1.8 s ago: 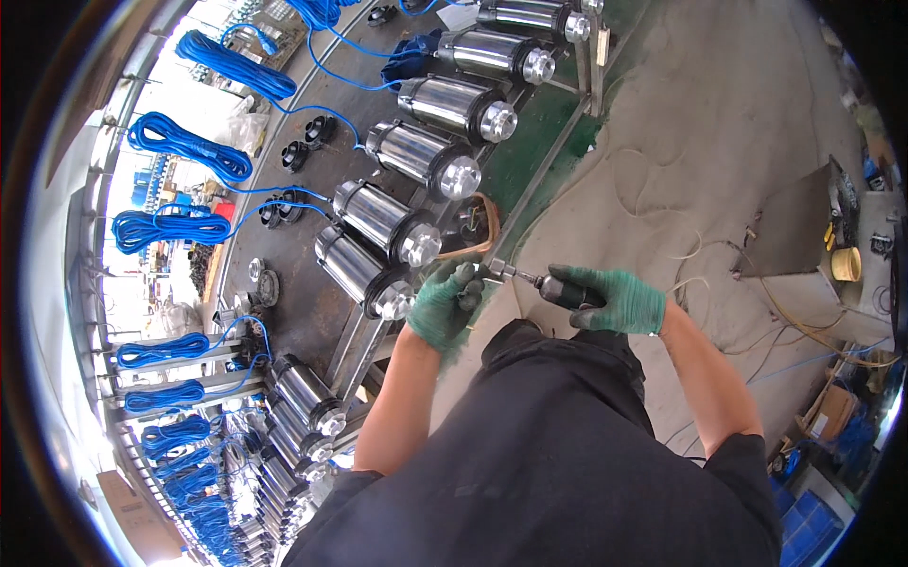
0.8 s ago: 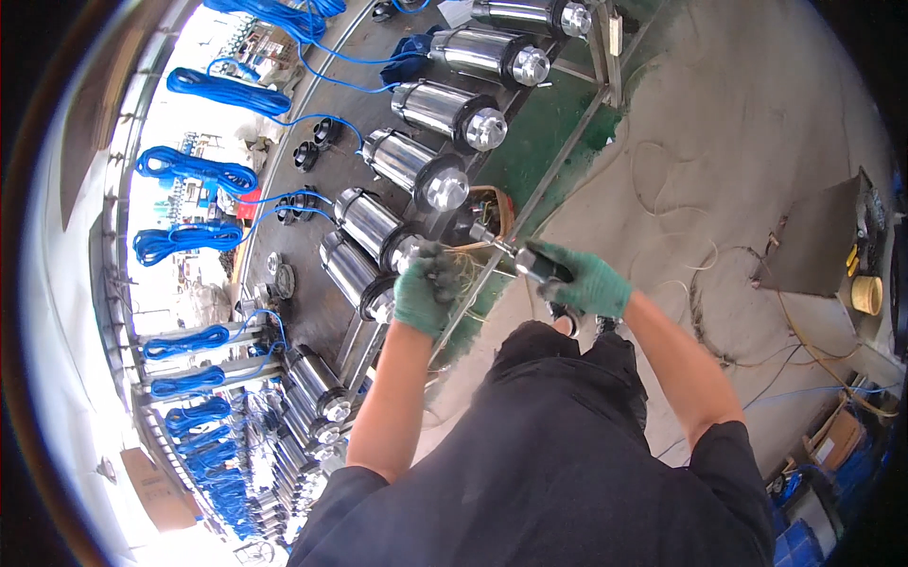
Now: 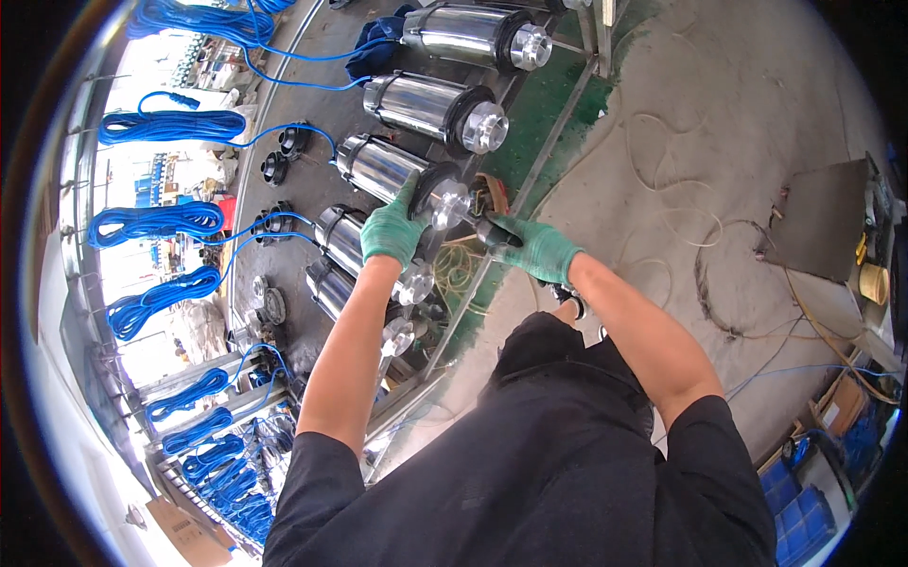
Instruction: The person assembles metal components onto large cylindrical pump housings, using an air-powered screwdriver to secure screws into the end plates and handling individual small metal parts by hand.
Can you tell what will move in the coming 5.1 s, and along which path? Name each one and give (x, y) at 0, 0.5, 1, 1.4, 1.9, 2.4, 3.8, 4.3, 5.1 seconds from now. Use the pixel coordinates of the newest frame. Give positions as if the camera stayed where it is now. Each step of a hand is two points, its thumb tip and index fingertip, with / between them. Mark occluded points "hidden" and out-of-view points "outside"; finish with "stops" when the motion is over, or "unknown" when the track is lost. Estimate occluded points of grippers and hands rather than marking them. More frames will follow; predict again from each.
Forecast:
air-powered screwdriver: (492, 232) (493, 229) (505, 235) (551, 252) (564, 275) (605, 244) (533, 162) (532, 158) (568, 163)
left hand: (429, 213)/(414, 173) (429, 210)/(416, 174) (432, 206)/(417, 172) (420, 239)/(431, 229) (460, 239)/(484, 227) (498, 218)/(525, 202) (466, 140)/(452, 100) (465, 140)/(454, 101) (437, 122)/(427, 115)
right hand: (494, 251)/(490, 217) (496, 247)/(488, 220) (513, 261)/(503, 216) (562, 285)/(553, 227) (581, 320)/(564, 246) (627, 283)/(591, 214) (538, 180)/(536, 149) (536, 174)/(532, 145) (579, 188)/(562, 148)

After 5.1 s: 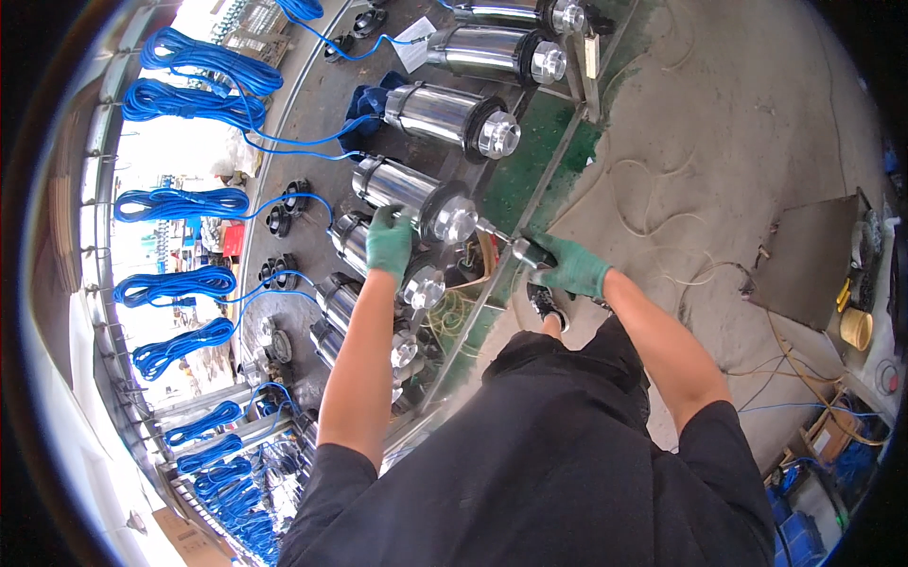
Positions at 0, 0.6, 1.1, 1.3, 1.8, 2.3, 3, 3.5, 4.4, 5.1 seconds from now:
air-powered screwdriver: (529, 252) (600, 275) (613, 288) (624, 293) (642, 293) (628, 252) (548, 170) (542, 162) (546, 164) (584, 167)
handful of small metal nuts: hidden (502, 273) (521, 270) (535, 271) hidden hidden hidden hidden hidden (448, 157)
left hand: (414, 215)/(406, 205) (493, 272)/(501, 249) (517, 257)/(529, 243) (525, 256)/(543, 245) (556, 257)/(574, 243) (556, 207)/(570, 217) (477, 150)/(459, 113) (481, 149)/(468, 109) (480, 148)/(468, 118) (441, 142)/(445, 137)
right hand: (536, 278)/(526, 236) (609, 311)/(597, 252) (627, 325)/(611, 261) (638, 330)/(619, 264) (662, 327)/(640, 265) (642, 290)/(624, 231) (548, 187)/(546, 163) (546, 179)/(537, 155) (552, 189)/(545, 151) (599, 191)/(580, 153)

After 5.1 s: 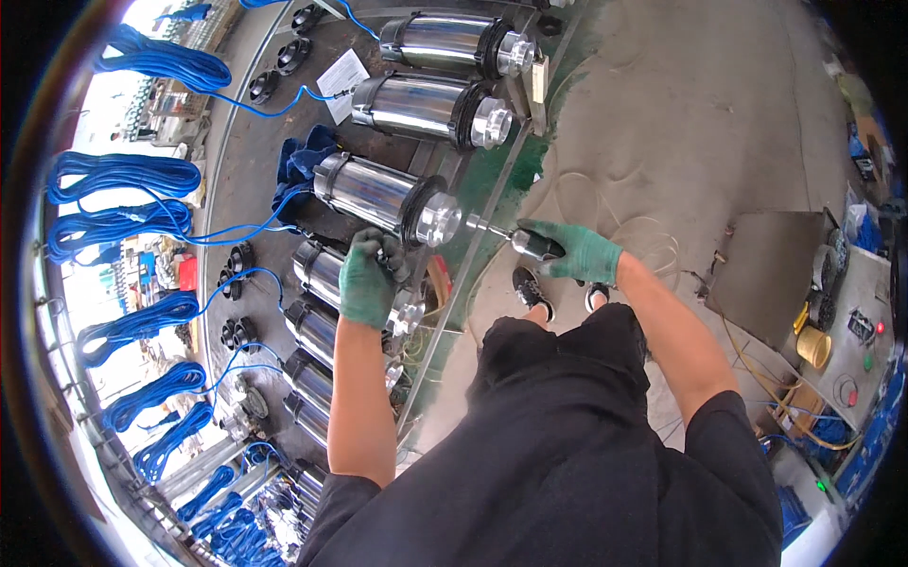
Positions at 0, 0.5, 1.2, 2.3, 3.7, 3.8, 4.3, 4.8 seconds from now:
air-powered screwdriver: (531, 244) (627, 249) (663, 243) (634, 222) (541, 151) (539, 149) (535, 148) (544, 151)
left hand: (376, 243)/(380, 233) (500, 249)/(518, 241) (578, 221)/(606, 204) (539, 194)/(562, 180) (463, 149)/(440, 99) (463, 149)/(438, 100) (464, 144)/(440, 100) (465, 137)/(444, 98)
right hand: (546, 273)/(526, 225) (647, 283)/(616, 226) (682, 273)/(652, 219) (653, 260)/(626, 203) (549, 172)/(534, 142) (549, 171)/(533, 141) (544, 167)/(528, 141) (553, 175)/(537, 141)

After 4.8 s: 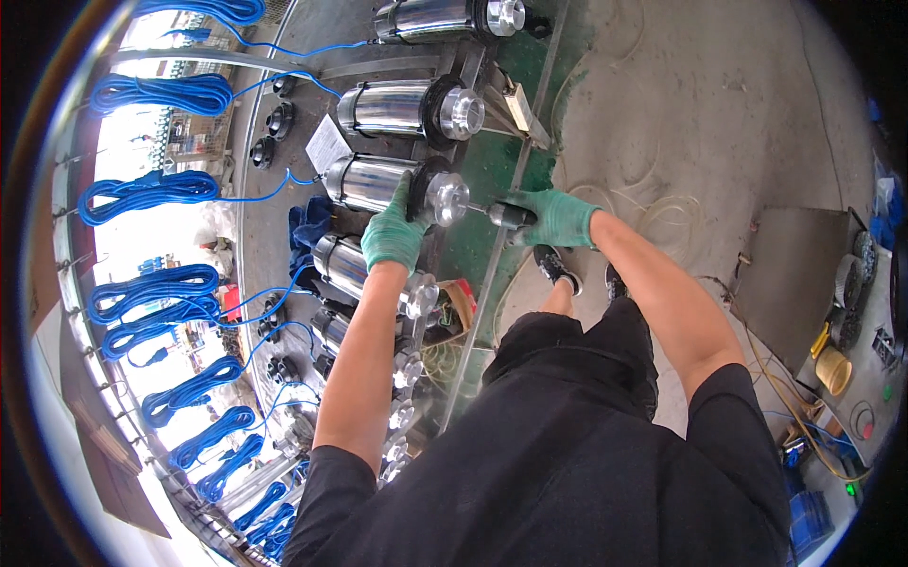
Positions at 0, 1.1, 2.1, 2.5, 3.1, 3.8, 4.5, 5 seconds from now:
air-powered screwdriver: (506, 215) (609, 302) (533, 141) (516, 128) (515, 128) (533, 132) (637, 145) (687, 180)
left hand: (431, 211)/(405, 174) (501, 274)/(530, 252) (436, 134)/(414, 92) (448, 125)/(427, 92) (445, 123)/(427, 96) (430, 116)/(410, 98) (509, 163)/(524, 141) (565, 113)/(587, 109)
right hand: (515, 242)/(500, 202) (626, 344)/(600, 274) (542, 164)/(527, 129) (523, 145)/(509, 119) (526, 144)/(511, 126) (541, 151)/(525, 120) (658, 181)/(629, 123) (701, 220)/(672, 149)

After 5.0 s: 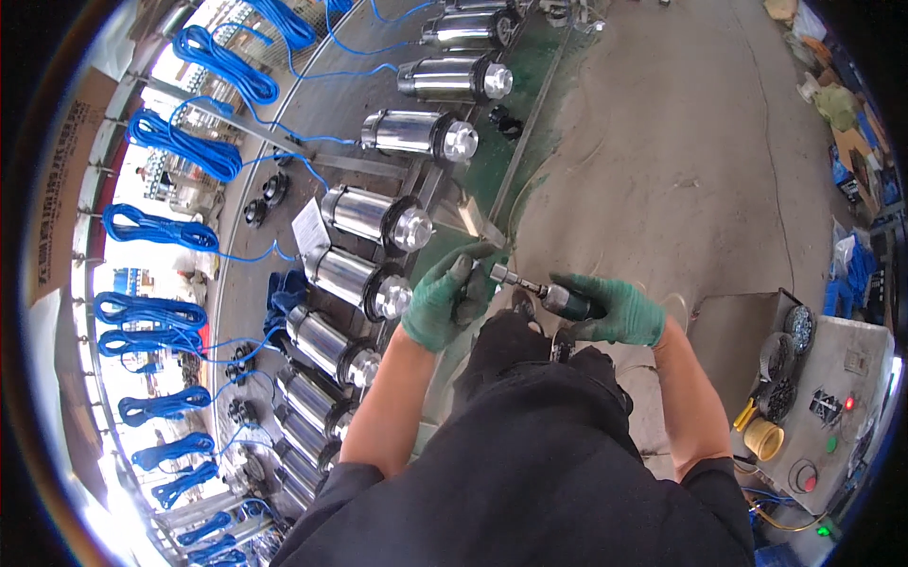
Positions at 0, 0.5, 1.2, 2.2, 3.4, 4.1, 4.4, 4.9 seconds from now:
air-powered screwdriver: (563, 302) (559, 253) (519, 172) (575, 181) (497, 162) (495, 160) (505, 160) (586, 151)
left hand: (464, 260)/(490, 248) (471, 219)/(511, 219) (457, 152)/(474, 154) (506, 167)/(521, 171) (435, 167)/(425, 129) (434, 164)/(425, 130) (432, 158)/(425, 132) (501, 139)/(503, 132)
right hand: (570, 333)/(556, 277) (575, 287)/(549, 231) (532, 197)/(512, 158) (598, 204)/(562, 168) (502, 172)/(492, 154) (501, 169)/(493, 155) (511, 172)/(506, 156) (602, 173)/(578, 138)

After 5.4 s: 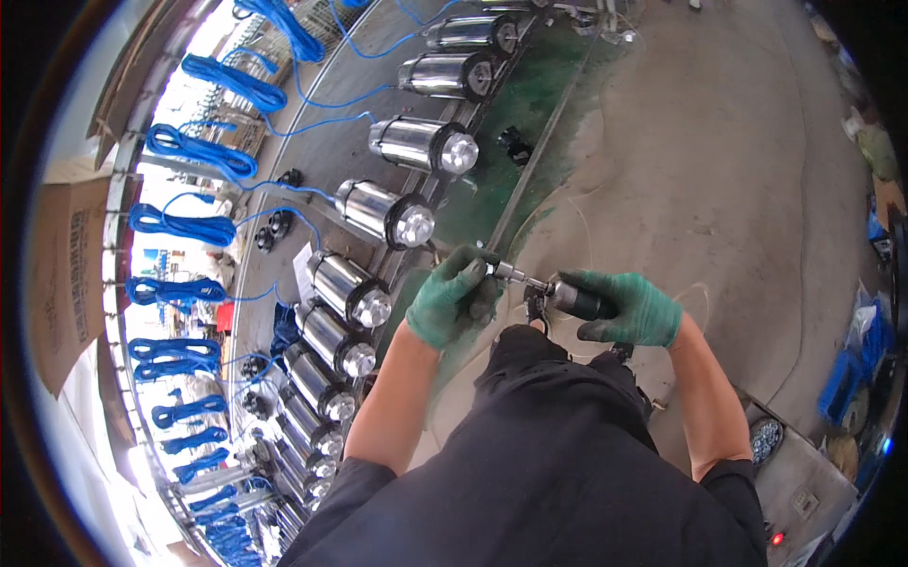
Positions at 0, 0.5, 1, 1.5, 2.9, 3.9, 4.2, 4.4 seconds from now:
air-powered screwdriver: (572, 298) (558, 248) (530, 225) (529, 228) (558, 259) (565, 268) (568, 276) (561, 270)
left hand: (477, 264)/(494, 258) (483, 211)/(509, 209) (465, 189)/(488, 197) (465, 192)/(485, 199) (514, 227)/(535, 248) (487, 228)/(526, 233) (493, 237)/(538, 244) (498, 221)/(535, 230)
right hand: (584, 331)/(567, 273) (566, 285)/(554, 228) (541, 255)/(529, 207) (541, 260)/(530, 213) (569, 282)/(555, 241) (578, 309)/(567, 249) (581, 319)/(568, 256) (571, 310)/(561, 247)

